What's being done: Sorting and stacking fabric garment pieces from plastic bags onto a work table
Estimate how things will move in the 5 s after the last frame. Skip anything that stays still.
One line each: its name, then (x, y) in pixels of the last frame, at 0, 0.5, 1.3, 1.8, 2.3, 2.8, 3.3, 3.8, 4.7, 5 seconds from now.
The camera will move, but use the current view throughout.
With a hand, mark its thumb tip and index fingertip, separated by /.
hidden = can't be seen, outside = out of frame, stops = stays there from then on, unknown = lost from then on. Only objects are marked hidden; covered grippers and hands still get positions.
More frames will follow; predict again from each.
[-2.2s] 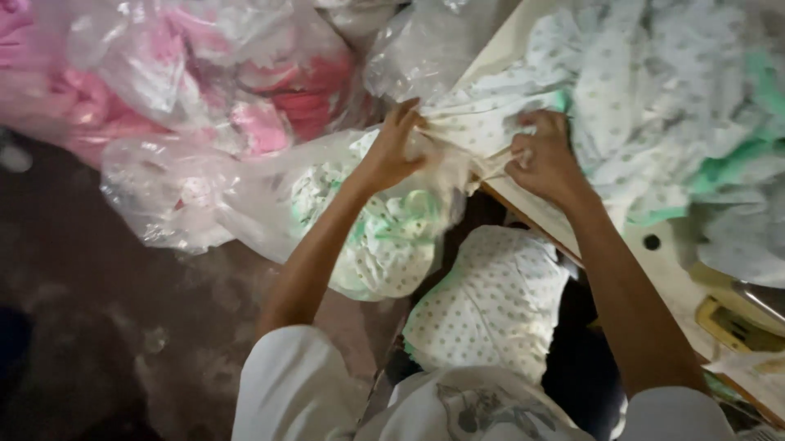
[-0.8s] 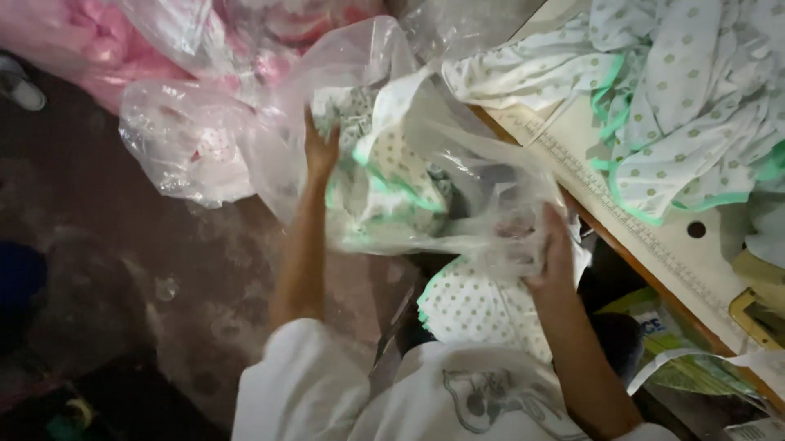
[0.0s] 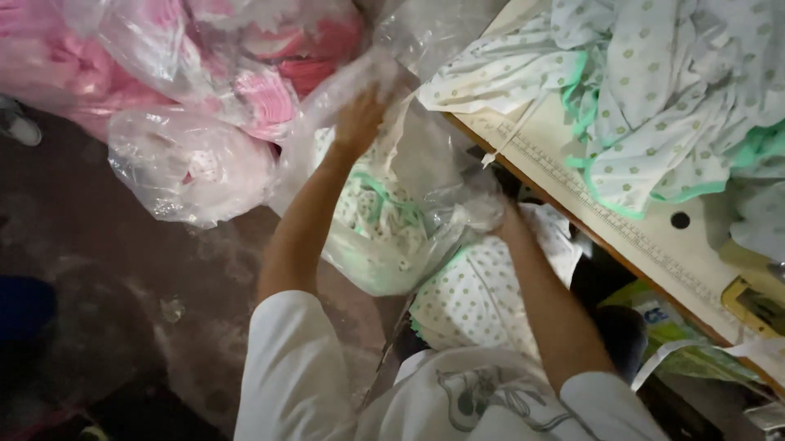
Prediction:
clear plastic bag of dotted garments: (380, 196) (381, 185) (353, 164) (354, 163) (356, 175) (374, 173) (371, 175) (372, 154) (381, 175) (366, 226)
bundle of sewn green-trimmed dotted garments: (656, 98) (656, 98) (656, 98) (656, 98) (656, 98) (656, 98) (656, 98) (656, 98) (656, 98) (701, 75)
left hand: (388, 119)/(391, 78) (362, 83)/(351, 91) (297, 191)/(273, 195) (285, 218)/(273, 209) (247, 197)/(195, 194) (273, 136)/(272, 138) (383, 263)/(380, 222) (378, 239)/(383, 220) (397, 183)/(359, 144) outside
right hand: (504, 186)/(516, 187) (500, 176)/(518, 173) (463, 131)/(454, 137) (471, 134)/(452, 128) (475, 140)/(460, 140) (471, 157)/(472, 161) (487, 140)/(476, 148) (492, 122)/(478, 121) (692, 200)/(683, 175) (734, 97)/outside

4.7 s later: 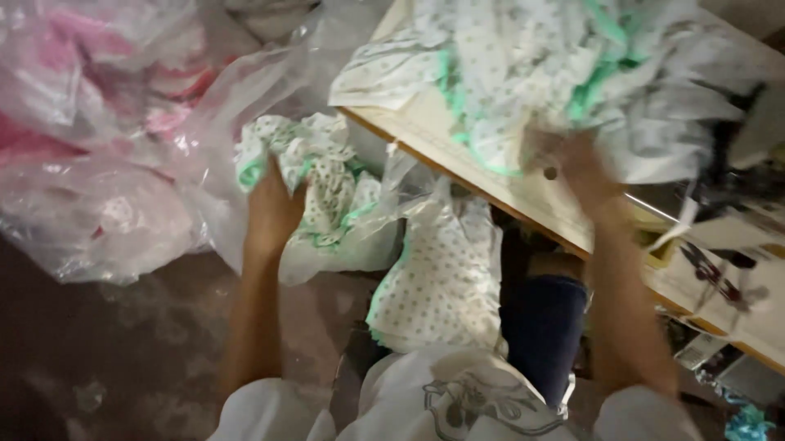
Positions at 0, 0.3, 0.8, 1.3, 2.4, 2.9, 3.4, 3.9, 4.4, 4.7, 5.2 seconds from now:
clear plastic bag of dotted garments: (300, 178) (293, 227) (293, 227) (293, 227) (307, 181) (303, 184) (338, 186) stops
bundle of sewn green-trimmed dotted garments: (527, 74) (528, 62) (345, 127) (309, 156) (312, 172) (320, 174) (320, 174) (400, 154) (457, 179) stops
dotted fabric piece with green trim: hidden hidden hidden hidden hidden hidden hidden hidden (464, 286) (465, 292) (502, 222)
left hand: (315, 181)/(274, 151) (473, 3)/outside (306, 138)/(317, 117) (270, 175)/(232, 139) (201, 52)/(192, 26) (321, 127)/(317, 118) (433, 233)/(434, 242) (480, 110)/(486, 88) (492, 227)/(488, 225) (497, 225)/(493, 223) (525, 134)/(539, 132)
right hand: (551, 157)/(540, 139) (552, 73)/(606, 59) (385, 166)/(402, 128) (350, 234)/(355, 211) (404, 201)/(414, 186) (436, 216)/(448, 202) (588, 259)/(590, 255) unknown

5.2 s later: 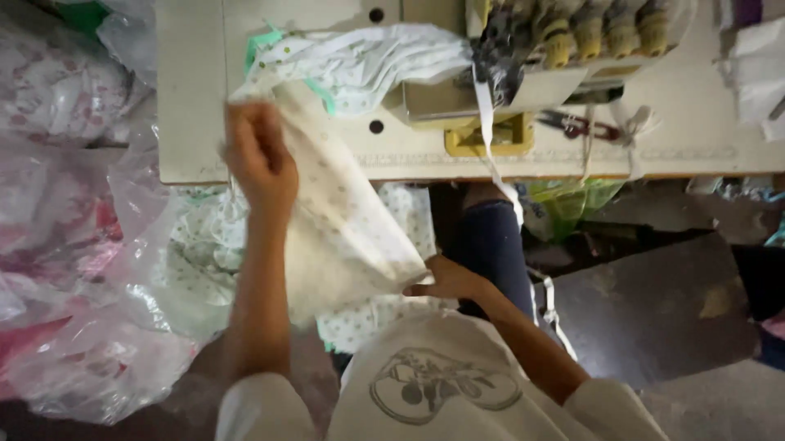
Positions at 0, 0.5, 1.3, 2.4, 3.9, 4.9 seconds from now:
dotted fabric piece with green trim: (343, 214) (411, 177) (411, 150) (383, 140) (404, 160) (361, 58)
white elastic band: (491, 153) (486, 127) (479, 191) (487, 152) (488, 146) (515, 193)
left hand: (284, 136)/(290, 128) (449, 92)/(454, 87) (400, 148)/(398, 147) (288, 157)/(286, 179) (307, 193)/(307, 206) (395, 202)/(401, 199)
right hand: (407, 296)/(405, 277) (498, 156)/(502, 135) (479, 264)/(468, 263) (478, 205)/(480, 189) (482, 225)/(472, 222) (546, 315)/(550, 323)

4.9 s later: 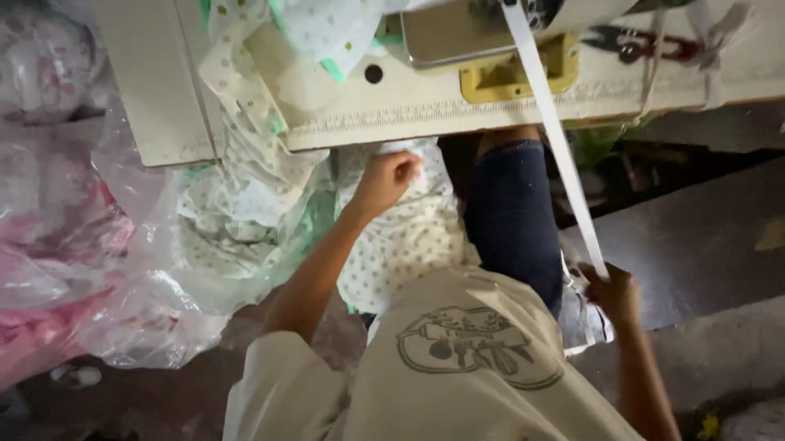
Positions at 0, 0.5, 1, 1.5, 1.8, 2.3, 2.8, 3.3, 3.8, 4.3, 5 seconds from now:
dotted fabric piece with green trim: (405, 233) (409, 232) (420, 151) (428, 155) (427, 140) (422, 99) (419, 132) (375, 67) (394, 63) (415, 125) (372, 21)
white elastic band: (558, 141) (543, 137) (543, 137) (548, 37) (514, 130) (491, 108) (522, 129) (529, 55) (514, 115) (514, 126) (522, 30)
left hand: (412, 158)/(419, 154) (423, 149)/(423, 151) outside (492, 57)/(499, 34) (489, 40)/(497, 10) (375, 162)/(353, 156) (307, 185)/(309, 197) (251, 61)/(250, 87) (335, 157)/(327, 147) (325, 187)/(324, 199) (238, 27)/(234, 50)
right hand: (584, 265)/(588, 273) (495, 228)/(502, 194) (452, 253)/(447, 236) (586, 63)/(560, 63) (512, 199)/(496, 197) (479, 179)/(479, 167) (510, 226)/(502, 209) (509, 99)/(512, 75) (514, 215)/(520, 206) (505, 214)/(494, 214) (512, 71)/(500, 64)

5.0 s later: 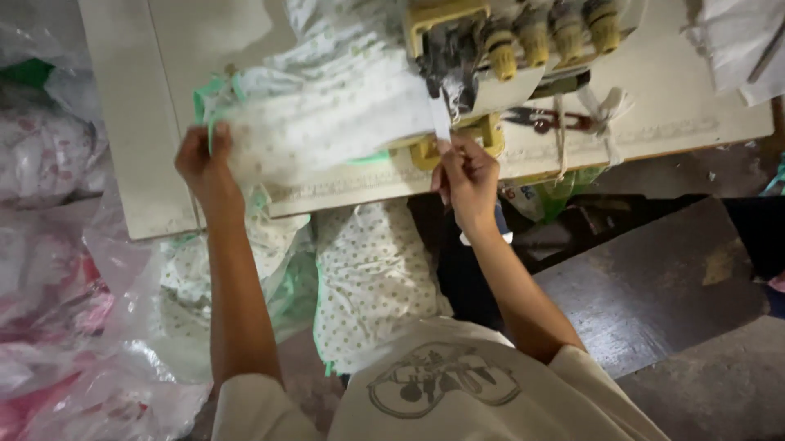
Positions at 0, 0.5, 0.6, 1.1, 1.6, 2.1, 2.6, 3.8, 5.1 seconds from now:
dotted fabric piece with green trim: (325, 123) (341, 84) (308, 99) (302, 136) (302, 136) (302, 136) (302, 136) (302, 136) hidden
dotted fabric piece with green trim: (374, 276) (374, 276) (374, 276) (386, 282) (389, 280) (357, 271) (400, 214) (391, 177) (339, 127)
white elastic band: (442, 123) (478, 190) (489, 197) (479, 192) (479, 192) (479, 192) (483, 201) (454, 177) (457, 170)
left hand: (225, 126)/(221, 142) (302, 69)/(263, 62) (248, 76)/(181, 69) (394, 221)/(398, 219) (399, 209)/(400, 201) (332, 214)/(330, 206) (415, 104)/(417, 102) (346, 223)/(328, 226) (186, 131)/(171, 113)
right hand: (446, 149)/(436, 144) (515, 308)/(519, 320) (544, 338)/(550, 347) (527, 313)/(528, 289) (430, 268)/(422, 253) (404, 318)/(399, 277) (467, 251)/(466, 240) (450, 248)/(452, 234) (465, 216)/(457, 212)

